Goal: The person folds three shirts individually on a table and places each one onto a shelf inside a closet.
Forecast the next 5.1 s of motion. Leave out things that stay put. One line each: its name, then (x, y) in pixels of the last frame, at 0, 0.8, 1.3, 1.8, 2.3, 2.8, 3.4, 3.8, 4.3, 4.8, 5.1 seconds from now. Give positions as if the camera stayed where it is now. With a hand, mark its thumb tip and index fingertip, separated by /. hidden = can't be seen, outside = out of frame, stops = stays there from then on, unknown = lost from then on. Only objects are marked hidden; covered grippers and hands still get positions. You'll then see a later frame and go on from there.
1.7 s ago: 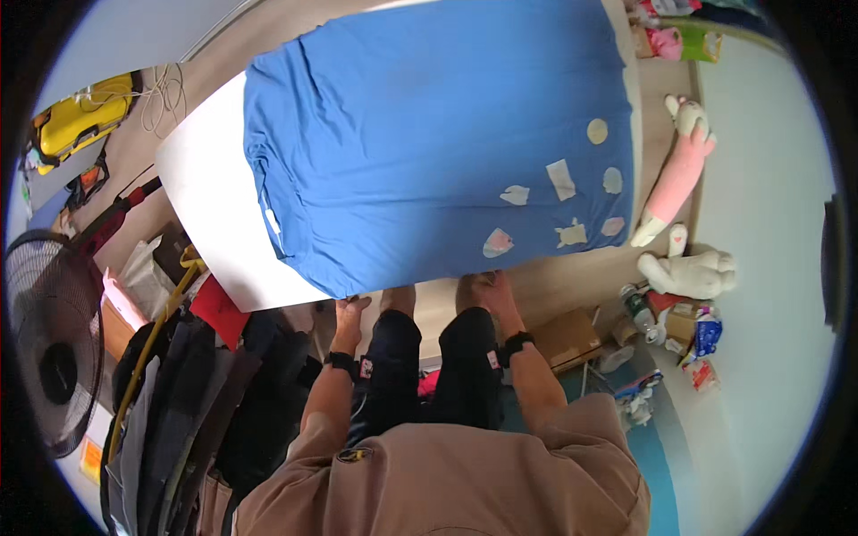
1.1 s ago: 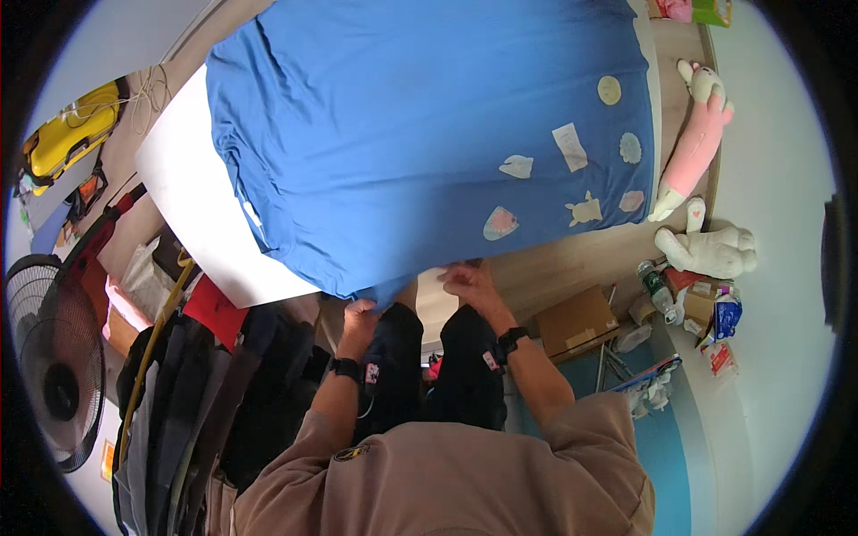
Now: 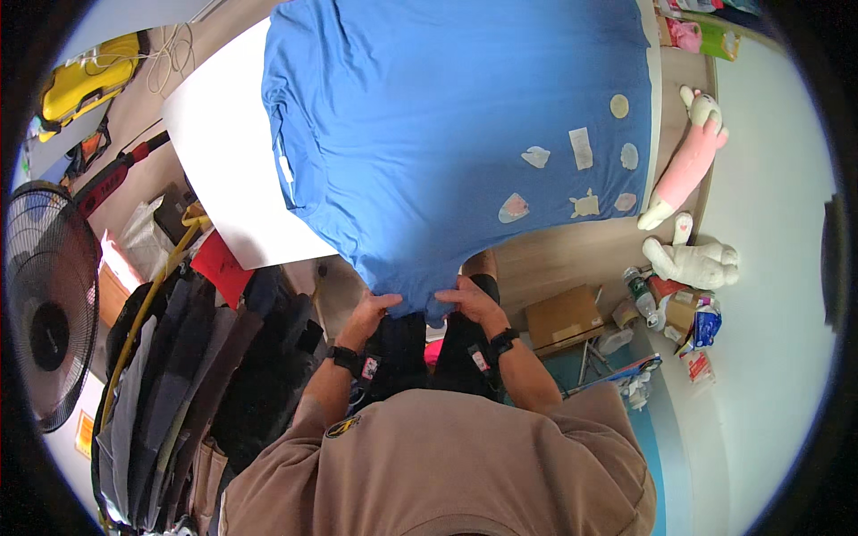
blue T-shirt: (459, 134) (452, 100) (452, 98) (449, 100) (448, 106) (453, 116) (460, 116) (461, 124) (467, 121) (465, 89) (459, 88)
left hand: (396, 294)/(395, 272) (371, 251)/(380, 248) (400, 242)/(407, 221) (376, 216)/(379, 217) (404, 253)/(418, 224) (375, 235)/(384, 196) (366, 269)/(370, 241) (384, 247)/(393, 234) (372, 248)/(386, 234) (341, 188)/(342, 182) (349, 165)/(342, 147)
right hand: (435, 299)/(426, 285) (452, 238)/(441, 217) (443, 231)/(443, 199) (437, 214)/(440, 197) (489, 247)/(489, 235) (428, 197)/(434, 191) (511, 223)/(511, 204) (610, 226)/(612, 202) (613, 222)/(613, 213) (624, 167)/(627, 158) (620, 152)/(631, 127)

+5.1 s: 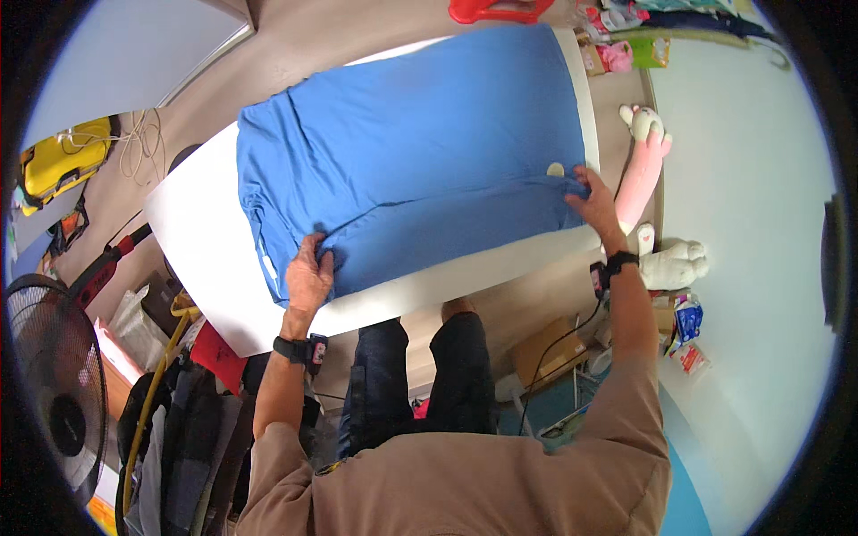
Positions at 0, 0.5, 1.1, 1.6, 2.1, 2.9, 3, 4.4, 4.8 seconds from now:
blue T-shirt: (413, 167) (412, 170) (412, 170) (420, 184) (419, 179) (348, 145) (335, 144) (392, 167) (406, 168)
left hand: (326, 256)/(317, 240) (272, 205)/(256, 173) (294, 158)/(264, 146) (308, 162)/(282, 148) (311, 164)/(286, 148) (301, 164)/(276, 150) (299, 166)/(274, 153) (312, 169)/(303, 155) (385, 150)/(370, 137)
right hand: (567, 197)/(574, 171) (549, 117)/(542, 95) (366, 48)/(365, 54) (318, 100)/(326, 101) (314, 97)/(324, 100) (265, 31)/(272, 34) (260, 27)/(267, 31) (383, 119)/(389, 114) (408, 114)/(405, 108)

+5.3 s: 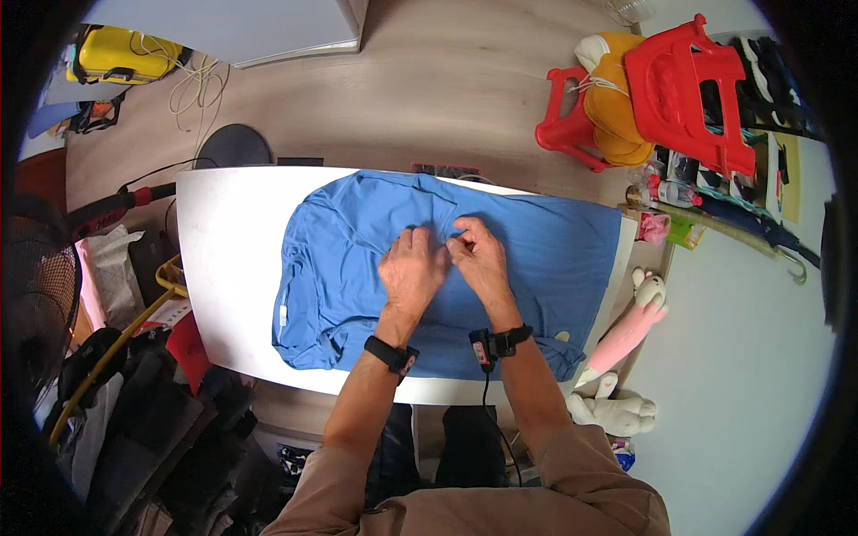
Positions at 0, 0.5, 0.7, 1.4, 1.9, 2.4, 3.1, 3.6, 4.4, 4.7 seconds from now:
blue T-shirt: (448, 279) (441, 282) (436, 281) (422, 280) (419, 281) (437, 279) (469, 290) (448, 323) (444, 324) (439, 323)
left hand: (436, 246)/(424, 239) (416, 250)/(410, 255) (398, 265)/(392, 268) (343, 314)/(348, 302) (383, 320)/(380, 290) (383, 267)/(384, 229) (341, 237)/(346, 219) (334, 321)/(339, 310) (343, 335)/(347, 326) (348, 336)/(355, 326)
right hand: (450, 242)/(455, 227) (437, 245)/(451, 224) (438, 242)/(444, 223) (452, 276)/(443, 269) (443, 283)/(434, 264) (472, 273)/(464, 262) (590, 225)/(590, 219) (559, 337)/(556, 331) (558, 356)/(555, 348) (527, 350)/(531, 344)

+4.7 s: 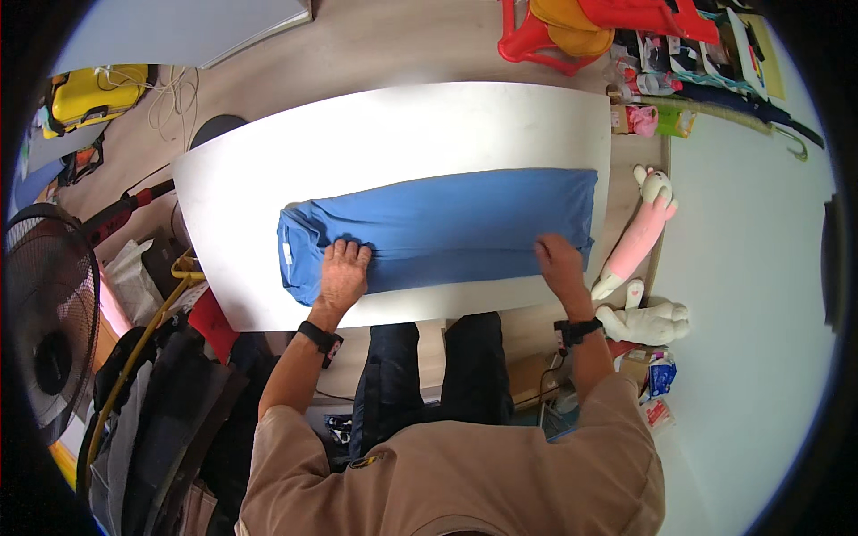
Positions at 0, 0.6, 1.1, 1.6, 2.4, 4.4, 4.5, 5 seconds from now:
blue T-shirt: (442, 232) (437, 231) (444, 224) (458, 221) (443, 230) (422, 198) stops
left hand: (359, 265)/(363, 253) (373, 241)/(365, 203) (359, 233)/(352, 187) (423, 200)/(430, 162) (439, 238)/(429, 221) (392, 244)/(404, 237) (392, 224)/(408, 227) (374, 207)/(394, 205)
right hand: (537, 246)/(540, 241) (507, 240)/(514, 243) (509, 251)/(510, 248) (454, 272)/(462, 276) (456, 259)/(450, 245) (462, 250)/(447, 235) (472, 229)/(452, 215) (482, 204)/(461, 194)

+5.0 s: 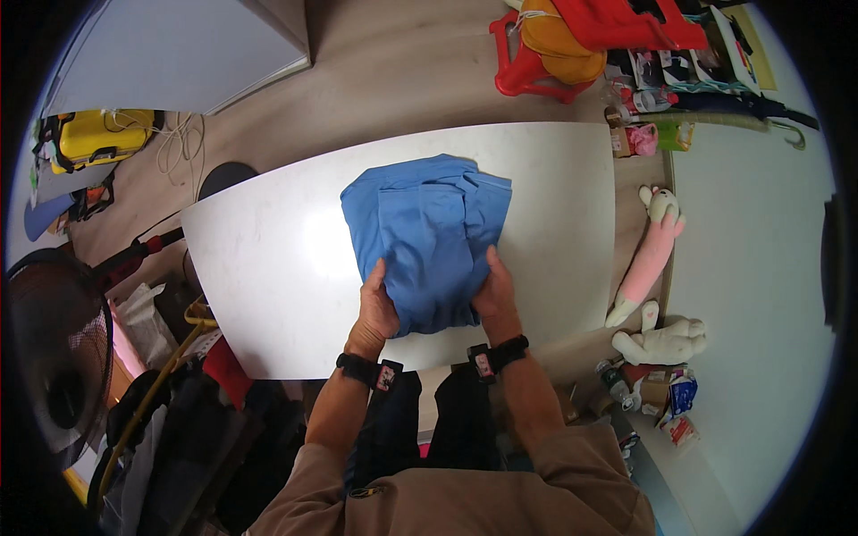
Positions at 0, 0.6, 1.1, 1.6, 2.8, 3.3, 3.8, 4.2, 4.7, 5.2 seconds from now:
blue T-shirt: (429, 241) (429, 244) (419, 242) (420, 242) (416, 235) (412, 236) (416, 236) (423, 271) (425, 293) (438, 312)
left hand: (380, 258)/(400, 253) (399, 237)/(418, 241) (398, 264)/(397, 248) (380, 230)/(386, 220) (389, 316)/(377, 298) (383, 326)/(361, 301) (397, 262)/(401, 221) (411, 294)/(429, 264) (424, 313)/(446, 285) (441, 330)/(456, 297)
right hand: (488, 247)/(466, 238) (469, 253)/(460, 237) (453, 259)/(451, 231) (456, 240)/(449, 220) (469, 302)/(474, 295) (480, 307)/(490, 287) (411, 292)/(407, 260) (424, 331)/(419, 304) (462, 371)/(468, 363) (470, 364)/(477, 356)

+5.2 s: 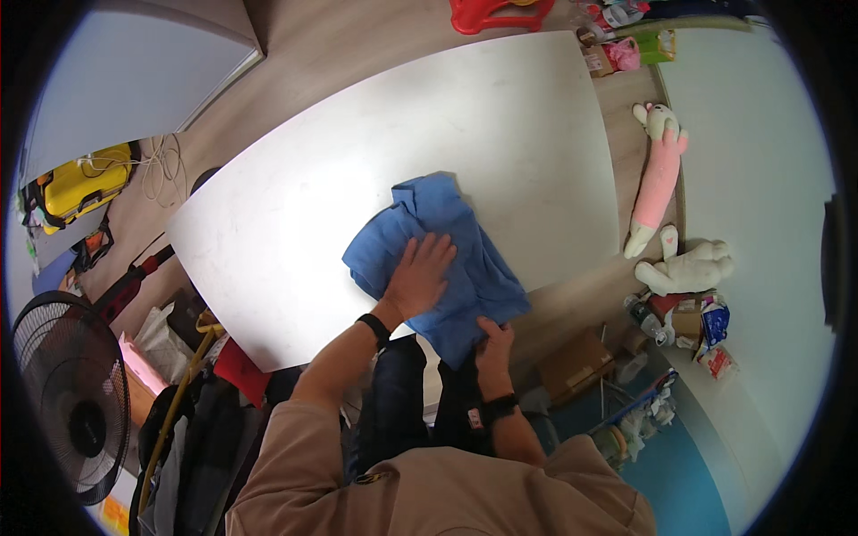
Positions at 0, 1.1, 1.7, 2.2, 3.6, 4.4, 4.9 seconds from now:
blue T-shirt: (436, 268) (427, 243) (373, 299) (299, 390) (355, 482) (358, 500) (416, 535)
left hand: (443, 286)/(451, 248) (417, 277)/(413, 242) (342, 290)/(357, 263) (266, 401)/(262, 369) (372, 474)/(366, 464) (394, 500)/(392, 495) outside
right hand: (480, 317)/(486, 308) (464, 285)/(480, 270) (371, 361)/(339, 339) (383, 489)/(368, 490) (335, 499)/(343, 486) (345, 505)/(350, 497) (401, 531)/(404, 533)

